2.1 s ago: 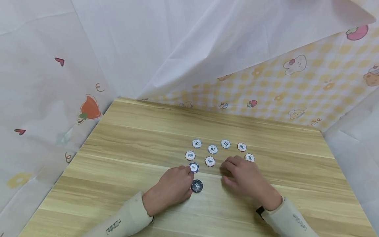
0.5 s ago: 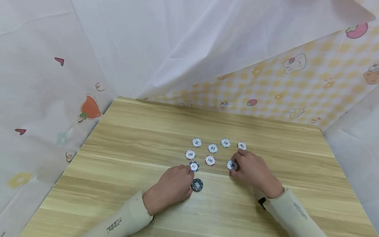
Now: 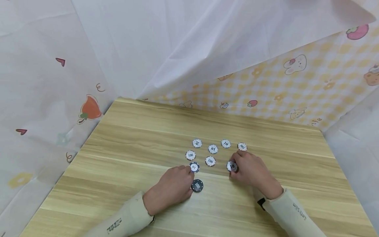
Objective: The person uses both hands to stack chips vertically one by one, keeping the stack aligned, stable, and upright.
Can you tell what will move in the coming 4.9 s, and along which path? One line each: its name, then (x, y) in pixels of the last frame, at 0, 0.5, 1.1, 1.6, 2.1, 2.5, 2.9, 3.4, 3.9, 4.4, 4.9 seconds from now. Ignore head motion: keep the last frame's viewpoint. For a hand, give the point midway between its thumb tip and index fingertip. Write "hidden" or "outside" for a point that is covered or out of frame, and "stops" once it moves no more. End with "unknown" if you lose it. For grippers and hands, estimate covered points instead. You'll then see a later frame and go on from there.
white 10 poker chip: (232, 167) (230, 167) (227, 169) (224, 171) (221, 172) (218, 173) (216, 175) (212, 176) (210, 178) (206, 179) (202, 181)
right hand: (231, 169) (230, 170) (227, 171) (224, 172) (220, 173) (217, 174) (214, 176) (210, 177) (208, 179) (203, 180) (200, 184)

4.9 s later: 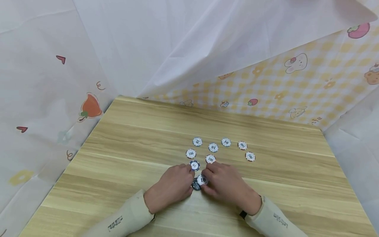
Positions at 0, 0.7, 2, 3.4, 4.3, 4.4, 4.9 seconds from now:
right hand: (200, 182) (198, 186) (197, 184) (209, 164) stops

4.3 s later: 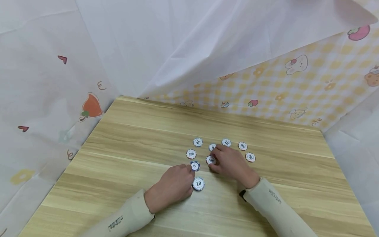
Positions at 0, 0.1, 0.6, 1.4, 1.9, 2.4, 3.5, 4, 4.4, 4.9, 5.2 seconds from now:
white 100 poker chip: (211, 160) (211, 161) (211, 163) (210, 166) (210, 168) (209, 170) (205, 176) (203, 178) (202, 180) (200, 182) (199, 182)
right hand: (209, 163) (210, 164) (210, 165) (208, 168) (208, 169) (208, 172) (204, 177) (202, 180) (200, 182) (198, 184) (198, 185)

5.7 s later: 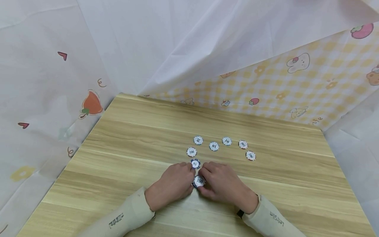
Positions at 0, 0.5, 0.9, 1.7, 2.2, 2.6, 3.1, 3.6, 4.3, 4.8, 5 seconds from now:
right hand: (198, 184) (198, 184) (201, 178) (232, 169) (244, 163) (249, 160) (250, 158) (250, 158) (252, 158) (247, 159) (245, 159)

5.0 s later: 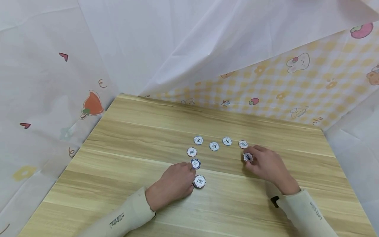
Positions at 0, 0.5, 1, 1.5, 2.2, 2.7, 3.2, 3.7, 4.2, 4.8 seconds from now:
white 100 poker chip: (248, 157) (246, 158) (242, 160) (241, 161) (239, 163) (237, 164) (234, 167) (231, 168) (229, 168) (226, 169)
right hand: (246, 159) (243, 161) (240, 162) (239, 163) (237, 164) (235, 167) (232, 168) (229, 170) (226, 170) (223, 170)

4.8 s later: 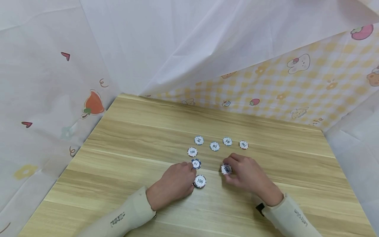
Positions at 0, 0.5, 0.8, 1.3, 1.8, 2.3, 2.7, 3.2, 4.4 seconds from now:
white 100 poker chip: (226, 169) (224, 171) (223, 171) (220, 174) (217, 175) (212, 177) (207, 177) (203, 180) (200, 181)
right hand: (223, 170) (221, 172) (219, 172) (217, 174) (212, 176) (208, 178) (204, 178) (201, 180) (197, 181)

